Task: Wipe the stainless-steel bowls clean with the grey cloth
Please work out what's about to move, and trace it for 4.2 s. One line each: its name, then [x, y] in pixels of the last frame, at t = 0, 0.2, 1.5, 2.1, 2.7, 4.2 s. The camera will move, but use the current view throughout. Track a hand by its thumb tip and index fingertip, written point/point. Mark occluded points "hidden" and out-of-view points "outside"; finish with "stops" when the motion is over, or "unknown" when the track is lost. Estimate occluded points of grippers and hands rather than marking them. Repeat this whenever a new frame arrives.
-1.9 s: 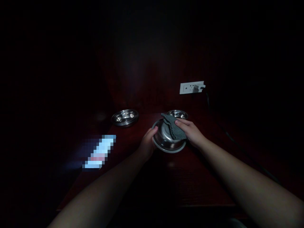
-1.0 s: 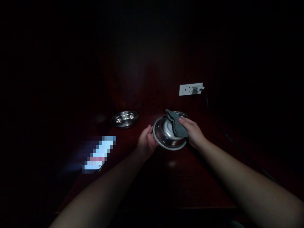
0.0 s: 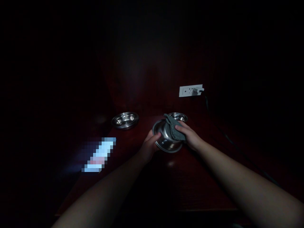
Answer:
left hand: [161, 133]/[162, 126] [163, 135]/[164, 128] [157, 129]/[164, 127] [156, 128]/[166, 127] stops
right hand: [175, 125]/[172, 122] [178, 121]/[173, 123] [170, 132]/[171, 125] [174, 126]/[171, 124] stops

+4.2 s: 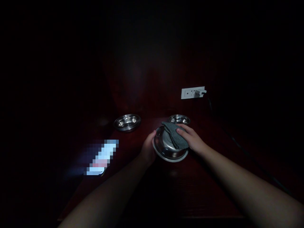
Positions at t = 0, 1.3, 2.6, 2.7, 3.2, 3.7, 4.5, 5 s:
stainless-steel bowl: [171, 143] [171, 143] [171, 144] [171, 144] [175, 135] [172, 137] stops
grey cloth: [176, 135] [176, 135] [174, 137] [175, 137] [181, 127] [179, 129] stops
left hand: [157, 130]/[168, 130] [155, 129]/[169, 129] [170, 138]/[159, 130] [169, 138]/[159, 129] [168, 138]/[169, 131] [165, 137]/[166, 132] [151, 127]/[167, 127] [149, 127]/[165, 130]
right hand: [176, 129]/[173, 127] [176, 129]/[173, 127] [173, 134]/[173, 125] [174, 133]/[173, 125] [182, 123]/[180, 122] [179, 125]/[177, 124] [179, 127]/[176, 123] [178, 127]/[175, 123]

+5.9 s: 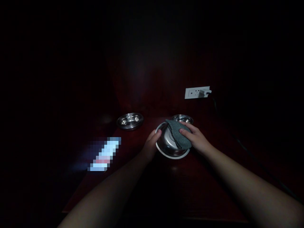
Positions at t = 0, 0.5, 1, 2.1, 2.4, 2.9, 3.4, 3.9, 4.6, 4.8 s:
stainless-steel bowl: [173, 140] [173, 140] [173, 141] [172, 142] [173, 142] [173, 141] [175, 139] [176, 135] [173, 136] [173, 136]
grey cloth: [180, 134] [179, 134] [179, 134] [178, 136] [178, 136] [178, 136] [181, 132] [185, 127] [181, 130] [181, 129]
left hand: [161, 131]/[167, 129] [160, 131]/[167, 129] [161, 131]/[167, 129] [172, 140]/[163, 131] [171, 140]/[163, 131] [169, 141]/[163, 130] [171, 139]/[165, 128] [171, 142]/[170, 131] [167, 137]/[167, 129] [166, 136]/[167, 130]
right hand: [179, 130]/[177, 124] [179, 130]/[176, 125] [178, 131]/[176, 125] [176, 133]/[176, 125] [176, 133]/[176, 125] [177, 132]/[176, 125] [180, 129]/[180, 123] [184, 125]/[184, 121] [182, 127]/[180, 123] [182, 127]/[180, 124]

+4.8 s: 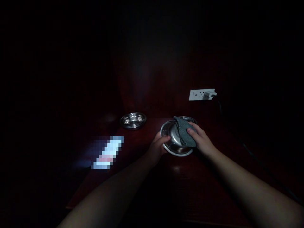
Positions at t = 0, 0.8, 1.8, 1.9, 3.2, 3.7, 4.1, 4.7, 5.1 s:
grey cloth: [185, 131] [184, 132] [192, 127] [192, 127] [187, 130] stops
left hand: [170, 137]/[171, 131] [168, 134]/[170, 130] [164, 133]/[170, 128] [168, 136]/[172, 129] stops
right hand: [186, 129]/[184, 125] [186, 129]/[184, 126] [194, 124]/[193, 121] [194, 124]/[192, 121] [188, 127]/[190, 120] [187, 127]/[189, 125] [187, 128]/[187, 125] [187, 128]/[186, 122] [187, 128]/[185, 123]

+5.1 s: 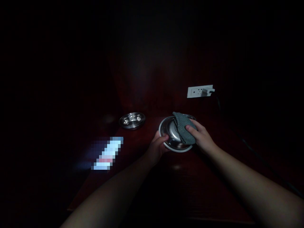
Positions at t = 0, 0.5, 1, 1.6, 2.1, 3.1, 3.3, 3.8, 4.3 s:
stainless-steel bowl: [176, 134] [175, 135] [174, 137] [175, 140] [176, 140] [176, 135] [175, 136] [176, 136] [178, 133]
left hand: [169, 136]/[169, 128] [167, 135]/[168, 128] [164, 131]/[165, 126] [164, 130]/[166, 128] [165, 131]/[168, 128] [168, 134]/[169, 127] [167, 133]/[169, 127] [164, 129]/[172, 127] [162, 129]/[171, 128]

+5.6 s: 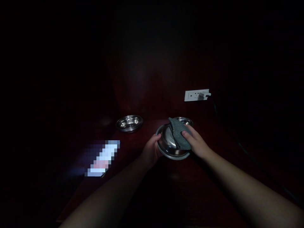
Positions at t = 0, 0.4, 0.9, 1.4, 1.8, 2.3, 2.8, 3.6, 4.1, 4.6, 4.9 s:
left hand: [162, 134]/[168, 129] [163, 134]/[169, 129] [162, 135]/[167, 131] [160, 134]/[168, 131] [163, 138]/[166, 132] [161, 134]/[166, 131] [161, 133]/[168, 131] [159, 132]/[169, 131] [165, 139]/[168, 132] stops
right hand: [181, 131]/[178, 128] [182, 131]/[179, 128] [181, 131]/[178, 128] [186, 125]/[182, 127] [182, 129]/[179, 127] [182, 131]/[178, 129] [181, 132]/[177, 129] [185, 126]/[182, 126] [183, 127]/[179, 127] stops

